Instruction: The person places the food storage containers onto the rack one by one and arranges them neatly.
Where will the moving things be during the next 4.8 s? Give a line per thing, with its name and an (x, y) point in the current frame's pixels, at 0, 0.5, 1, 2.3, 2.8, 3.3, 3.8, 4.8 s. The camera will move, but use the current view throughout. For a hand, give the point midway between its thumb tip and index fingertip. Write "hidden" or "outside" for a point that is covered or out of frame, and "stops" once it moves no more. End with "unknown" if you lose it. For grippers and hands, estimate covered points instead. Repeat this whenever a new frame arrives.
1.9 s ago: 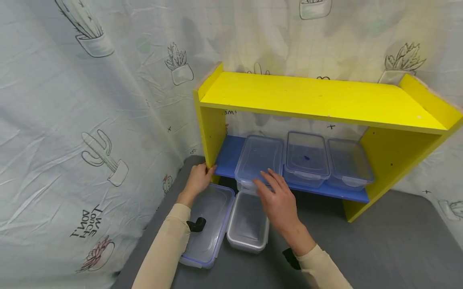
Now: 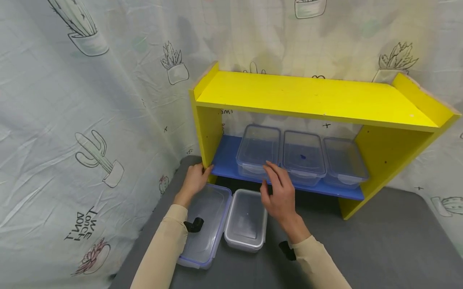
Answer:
clear container with white-rimmed lid: (246, 220) (246, 220) (246, 220) (248, 221) (254, 222) (266, 225) (278, 231) (297, 231)
right hand: (262, 174) (262, 196) (265, 207) (263, 224) (271, 224) (283, 224) (294, 228) (316, 224)

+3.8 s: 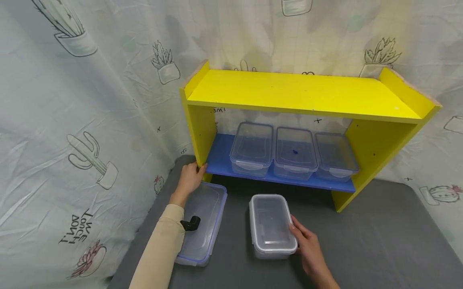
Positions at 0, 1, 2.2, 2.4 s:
clear container with white-rimmed lid: (273, 226) (291, 224) (337, 194) (346, 189)
right hand: (289, 222) (310, 217) unknown

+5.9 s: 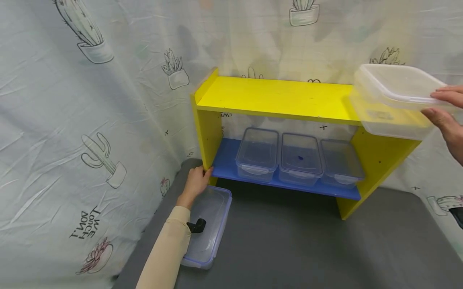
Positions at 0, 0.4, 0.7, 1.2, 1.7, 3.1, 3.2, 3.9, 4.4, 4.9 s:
clear container with white-rimmed lid: (400, 100) (396, 95) (395, 92) (393, 87) stops
left hand: (208, 173) (207, 173) (208, 172) (208, 173) (208, 172) (207, 172) (208, 172) (191, 185) (176, 217) (170, 229)
right hand: (430, 95) (426, 89) (425, 83) (421, 77) (455, 100) (360, 192) stops

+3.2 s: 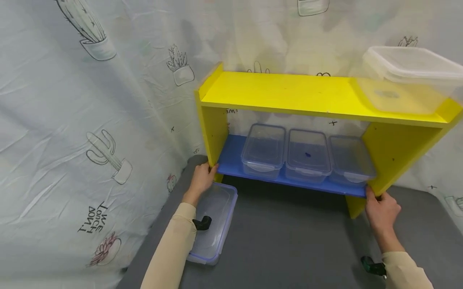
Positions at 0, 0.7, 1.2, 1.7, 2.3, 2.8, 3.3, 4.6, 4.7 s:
left hand: (213, 169) (196, 182) (181, 213) (175, 225) (179, 231) (183, 228) (186, 230) (176, 232) (174, 232)

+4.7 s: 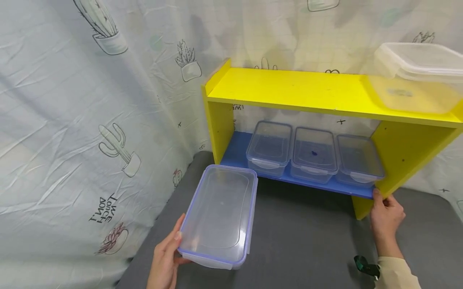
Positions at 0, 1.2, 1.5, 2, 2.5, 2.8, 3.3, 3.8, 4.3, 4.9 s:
large clear container with blue-rimmed lid: (219, 216) (218, 153) (228, 137) (239, 118) (243, 107) (247, 94) (255, 84) (268, 79) (273, 77) (268, 72)
left hand: (180, 225) (170, 184) (177, 167) (186, 145) (190, 123) (193, 99) (205, 68) (219, 62) (246, 65) (247, 64)

